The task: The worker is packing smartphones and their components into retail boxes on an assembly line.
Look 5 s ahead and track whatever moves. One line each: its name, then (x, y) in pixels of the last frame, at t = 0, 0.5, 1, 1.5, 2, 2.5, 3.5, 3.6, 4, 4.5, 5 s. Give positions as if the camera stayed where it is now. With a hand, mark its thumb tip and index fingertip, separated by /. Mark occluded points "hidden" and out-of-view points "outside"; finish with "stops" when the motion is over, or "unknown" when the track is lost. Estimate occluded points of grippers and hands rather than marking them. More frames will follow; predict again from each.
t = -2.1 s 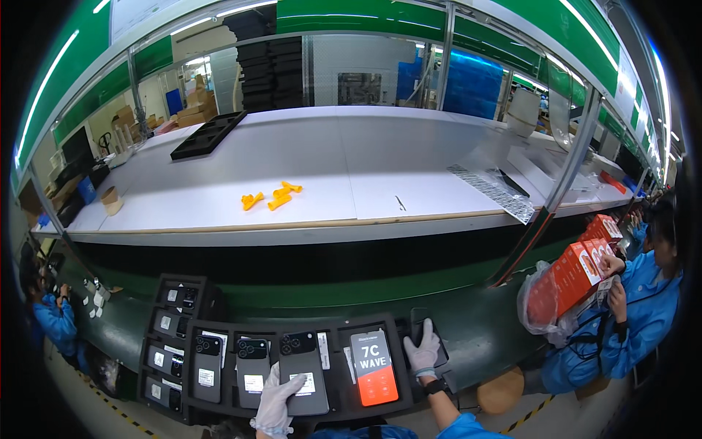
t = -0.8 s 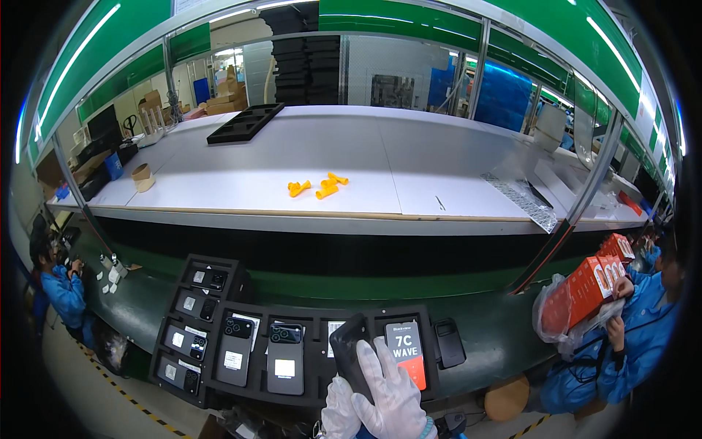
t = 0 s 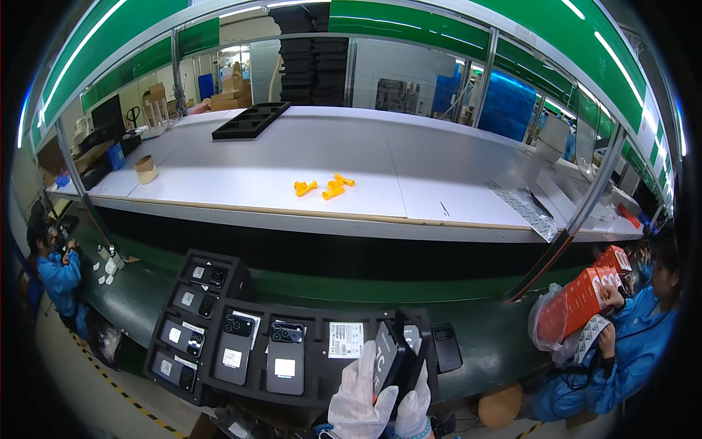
grey smartphone with 7C WAVE screen film: (383, 360) (386, 360) (393, 363) (390, 365) (387, 362) (389, 362) (358, 349) (354, 348) (369, 349) (340, 358) (335, 354)
black phone case: (403, 362) (400, 360) (407, 361) (405, 362) (399, 361) (402, 359) (358, 347) (354, 346) (380, 342) (356, 349) hidden
left hand: (404, 389)/(365, 347) (392, 394)/(380, 357) (399, 398)/(381, 355) (394, 400)/(378, 359) (394, 396)/(381, 362) (406, 385)/(367, 343) (362, 361)/(365, 352) (359, 359)/(366, 349) (358, 359)/(355, 349) (332, 365)/(330, 355) (332, 368)/(320, 354)
right hand: (392, 397)/(402, 352) (398, 407)/(402, 354) (393, 405)/(409, 359) (398, 409)/(398, 358) (387, 402)/(399, 361) (408, 365)/(406, 344) (370, 405)/(377, 369) (359, 403)/(371, 369) (404, 382)/(408, 357) (381, 392)/(373, 379) (370, 389)/(357, 381)

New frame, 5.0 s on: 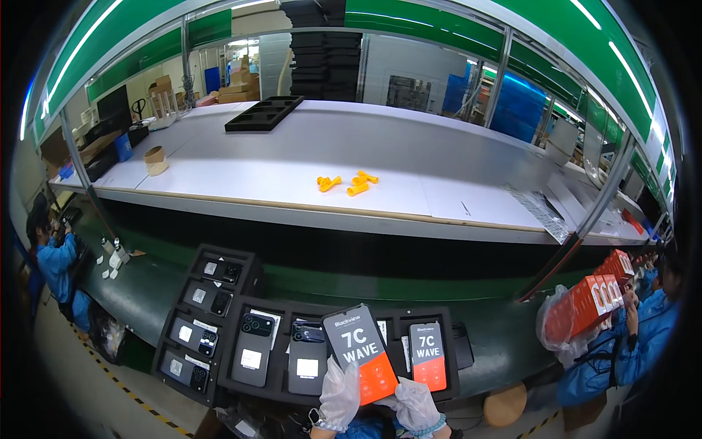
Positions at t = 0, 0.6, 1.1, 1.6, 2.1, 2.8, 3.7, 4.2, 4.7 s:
grey smartphone with 7C WAVE screen film: (360, 353) (354, 346) (361, 351) (359, 365) (365, 394) (358, 363) (369, 358) stops
black phone case: hidden hidden hidden (367, 344) (368, 379) hidden hidden hidden hidden
left hand: (356, 367)/(343, 354) (358, 364)/(345, 354) (377, 363)/(369, 351) (380, 378)/(372, 368) (394, 390)/(388, 376) (351, 366)/(340, 351) (325, 362)/(298, 348) (325, 372)/(284, 352) (300, 362)/(271, 341)
right hand: (395, 387)/(380, 379) (387, 383)/(385, 377) (392, 386)/(383, 388) (393, 407)/(402, 389) (438, 385)/(417, 375) (414, 400)/(407, 396) (440, 347)/(455, 335) (447, 358)/(466, 339) (454, 348)/(463, 341)

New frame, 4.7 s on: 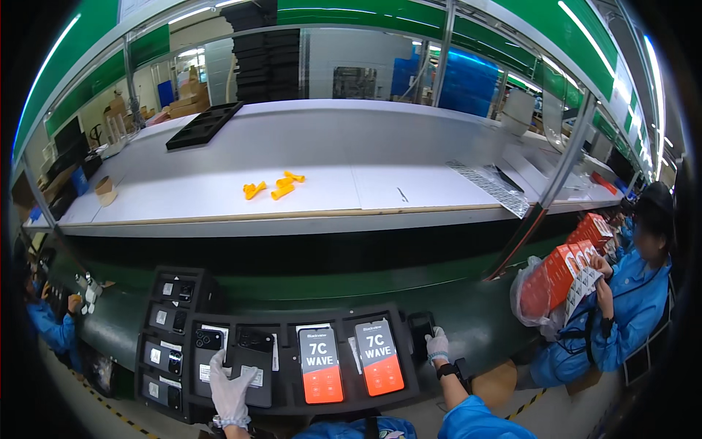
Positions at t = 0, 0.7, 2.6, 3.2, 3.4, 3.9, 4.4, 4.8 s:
grey smartphone with 7C WAVE screen film: (253, 367) (267, 371) (318, 369) (309, 370) (317, 369) (315, 370) (323, 368) (323, 369)
black phone case: (422, 336) (333, 410) (108, 407) hidden hidden hidden hidden hidden
left hand: (255, 371)/(226, 353) (270, 370)/(294, 361) (350, 393)/(327, 369) (348, 398)/(333, 378) (356, 402)/(339, 379) (356, 402)/(328, 368) (360, 399)/(334, 368) (362, 398)/(333, 369)
right hand: (428, 337)/(437, 328) (453, 357)/(407, 330) (337, 411)/(354, 366) (336, 401)/(344, 356) (344, 406)/(352, 356) (344, 409)/(359, 358) (353, 401)/(376, 357) (353, 401)/(374, 357)

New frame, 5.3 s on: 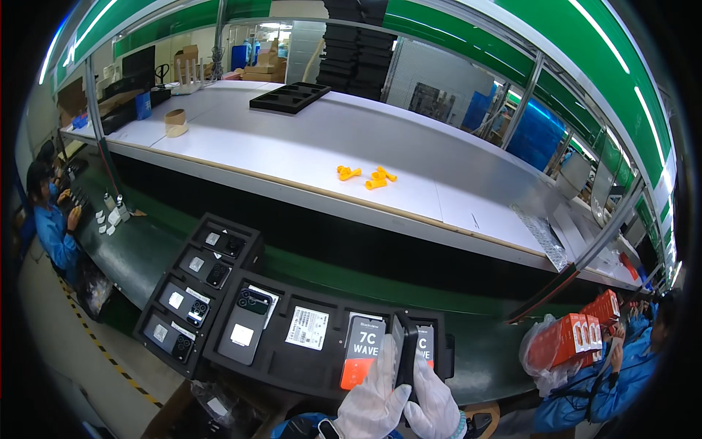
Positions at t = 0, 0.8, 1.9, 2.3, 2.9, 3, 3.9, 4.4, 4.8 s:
grey smartphone with 7C WAVE screen film: (396, 351) (386, 339) (386, 375) (370, 378) (371, 434) (369, 435) (376, 437) (371, 435) (376, 430)
black phone case: (408, 351) (396, 334) (388, 353) (371, 361) (382, 405) (381, 404) (383, 411) (376, 404) (379, 403)
left hand: (408, 395)/(391, 367) (377, 363)/(365, 335) (348, 384)/(359, 366) (326, 398)/(336, 379) (368, 400)/(371, 400) (364, 400)/(367, 400) (373, 412)/(363, 419) (371, 409)/(364, 405) (383, 414)/(373, 408)
right hand: (398, 404)/(407, 358) (422, 383)/(422, 345) (436, 366)/(426, 363) (428, 379)/(412, 376) (391, 413)/(384, 403) (390, 412)/(379, 403) (397, 413)/(387, 411) (391, 411)/(386, 402) (393, 409)/(388, 400)

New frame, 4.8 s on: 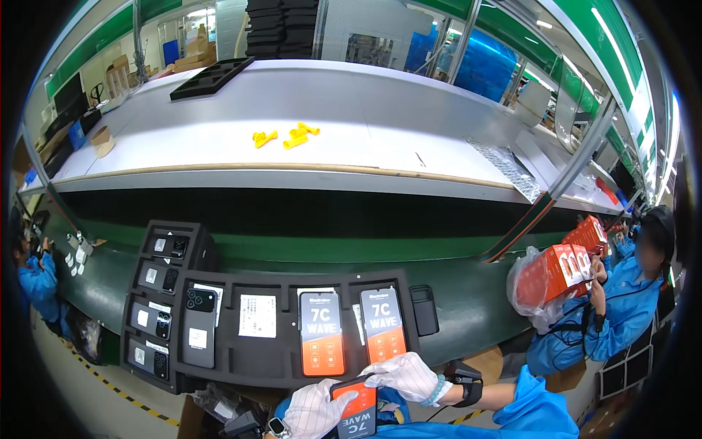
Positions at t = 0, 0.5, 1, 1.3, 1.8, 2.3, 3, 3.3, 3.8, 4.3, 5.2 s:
grey smartphone with 7C WAVE screen film: (355, 413) (352, 410) (366, 419) (372, 413) (383, 405) (334, 339) (269, 335) (269, 334) (260, 333) (276, 346) (261, 327)
left hand: (356, 396)/(346, 389) (346, 383)/(345, 379) (376, 412)/(366, 406) (379, 408)/(365, 399) (382, 401)/(377, 392) (265, 359)/(273, 340) (242, 335)/(241, 312) (233, 322)/(227, 295) (229, 299)/(229, 295) (244, 323)/(250, 313) (222, 295)/(221, 286)
right hand: (369, 387)/(364, 377) (374, 402)/(366, 382) (385, 436)/(387, 433) (389, 421)/(385, 424) (393, 409)/(383, 403) (373, 362)/(356, 354) (388, 348)/(366, 350) (382, 344)/(361, 350) (426, 321)/(405, 324) (289, 337)/(282, 312) (408, 324)/(420, 303)

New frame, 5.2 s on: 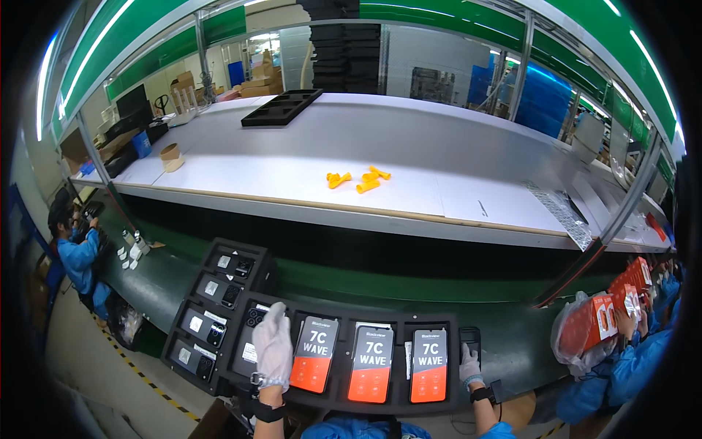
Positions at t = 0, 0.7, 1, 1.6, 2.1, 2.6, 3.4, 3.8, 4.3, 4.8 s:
grey smartphone with 7C WAVE screen film: (252, 342) (252, 342) (263, 341) (263, 338) (276, 363) (298, 381) (311, 389) (310, 385) (300, 379) (288, 382)
black phone case: (469, 347) (471, 347) (478, 343) (504, 329) (377, 383) (360, 370) (257, 374) (260, 373) (268, 387) (253, 389)
left hand: (285, 319)/(284, 310) (276, 358)/(241, 338) (280, 357)/(245, 343) (267, 350)/(252, 350) (280, 374)/(295, 355) (293, 380)/(326, 375) (311, 400)/(315, 390) (308, 397)/(314, 388) (297, 392)/(307, 386) (285, 392)/(292, 385)
right hand: (452, 363)/(467, 343) (449, 351)/(462, 337) (457, 343)/(472, 330) (512, 334)/(518, 317) (442, 384)/(410, 372) (425, 387)/(432, 358) (357, 359)/(365, 328) (355, 362)/(364, 330) (352, 399)/(354, 372) (371, 409)/(375, 388)

